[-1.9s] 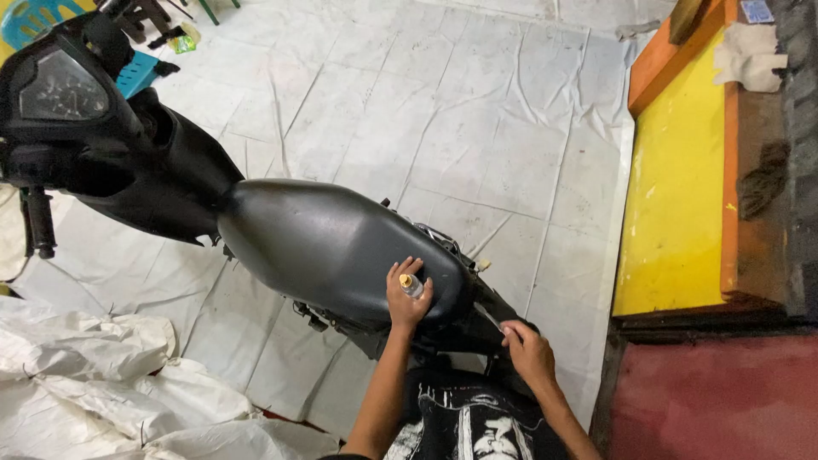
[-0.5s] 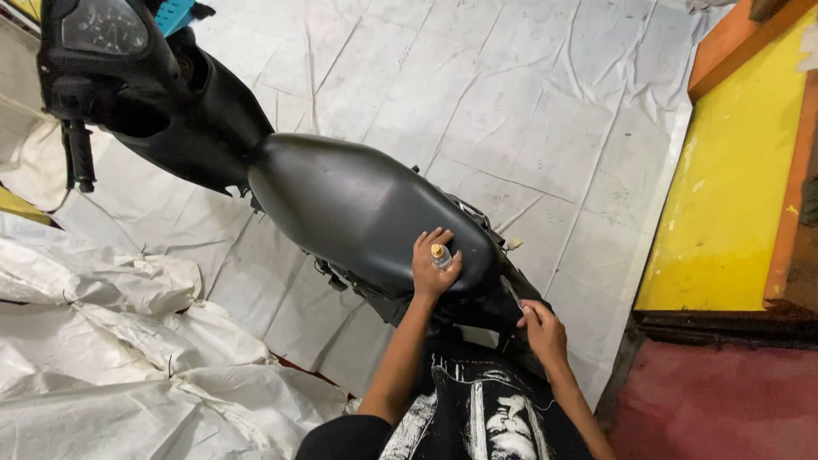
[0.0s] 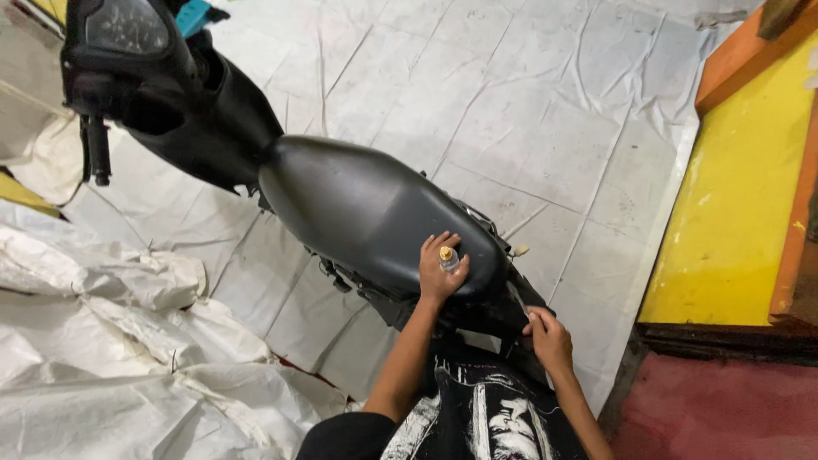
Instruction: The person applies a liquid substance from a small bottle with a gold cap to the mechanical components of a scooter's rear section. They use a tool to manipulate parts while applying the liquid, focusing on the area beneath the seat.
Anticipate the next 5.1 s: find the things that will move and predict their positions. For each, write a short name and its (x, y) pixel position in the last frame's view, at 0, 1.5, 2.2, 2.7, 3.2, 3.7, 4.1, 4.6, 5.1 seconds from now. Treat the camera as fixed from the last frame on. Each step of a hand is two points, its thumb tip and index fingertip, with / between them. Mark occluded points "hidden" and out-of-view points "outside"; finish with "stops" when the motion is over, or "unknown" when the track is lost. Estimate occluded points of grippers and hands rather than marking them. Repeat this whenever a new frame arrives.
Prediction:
small clear bottle with gold cap: (449, 258) (428, 265) (425, 264) (422, 259) (422, 260) (422, 263) stops
thin gray brush tool: (521, 304) (508, 298) (509, 297) (505, 290) (506, 291) (508, 293) (505, 296) (511, 294) (512, 292)
left hand: (470, 257)/(460, 240) (448, 261)/(441, 244) (444, 260)/(437, 242) (443, 256)/(436, 239) (442, 255)/(435, 239) stops
right hand: (534, 316)/(528, 311) (522, 309)/(514, 304) (521, 304)/(513, 299) (519, 301)/(511, 296) (520, 300)/(512, 298) (521, 305)/(513, 301) (519, 307)/(515, 299) stops

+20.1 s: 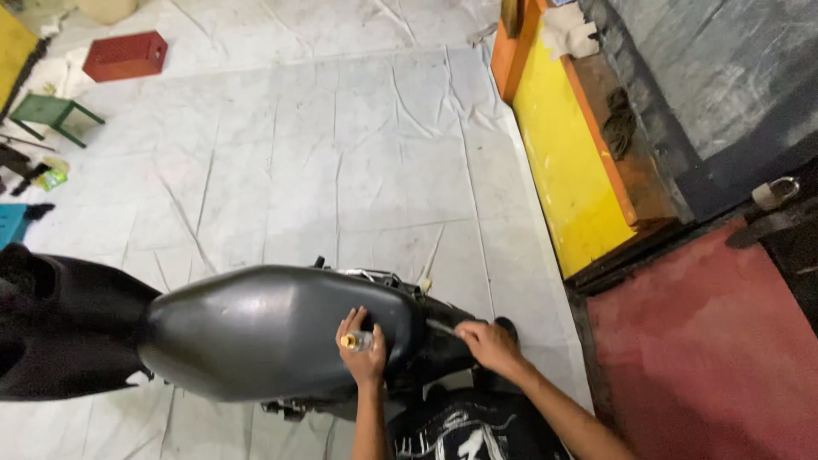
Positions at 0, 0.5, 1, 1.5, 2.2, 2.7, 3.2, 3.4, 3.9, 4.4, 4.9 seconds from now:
thin gray brush tool: (446, 328) (447, 330) (441, 328) (443, 326) (443, 329) (446, 332) (454, 345) stops
right hand: (463, 335)/(460, 333) (463, 338)/(459, 334) (458, 333)/(453, 330) (458, 335)/(455, 330) (457, 338)/(454, 333) (459, 340)/(455, 339) (466, 355)/(458, 351) (470, 358)/(461, 353) (462, 347)/(454, 342) (460, 350)/(453, 344) (465, 352)/(457, 349)

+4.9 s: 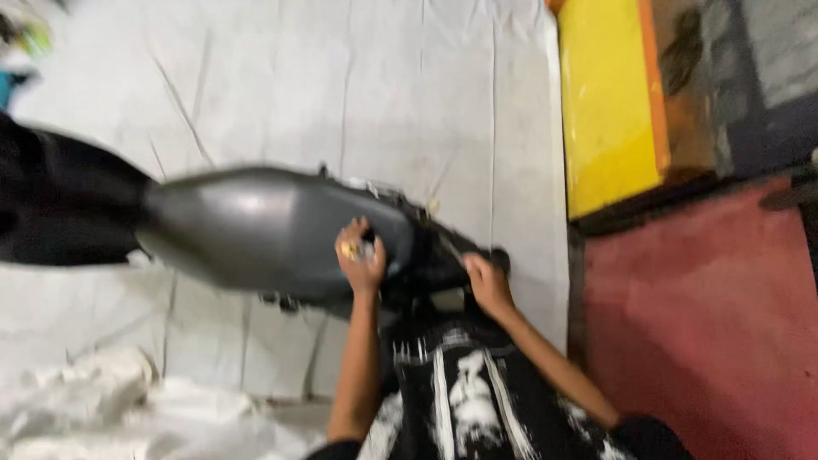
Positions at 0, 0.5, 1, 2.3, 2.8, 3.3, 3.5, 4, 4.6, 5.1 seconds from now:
small clear bottle with gold cap: (358, 250) (360, 234) (359, 239) (356, 252) stops
left hand: (379, 236)/(368, 223) (385, 221)/(373, 208) (382, 227)/(371, 214) (378, 240)/(367, 231) stops

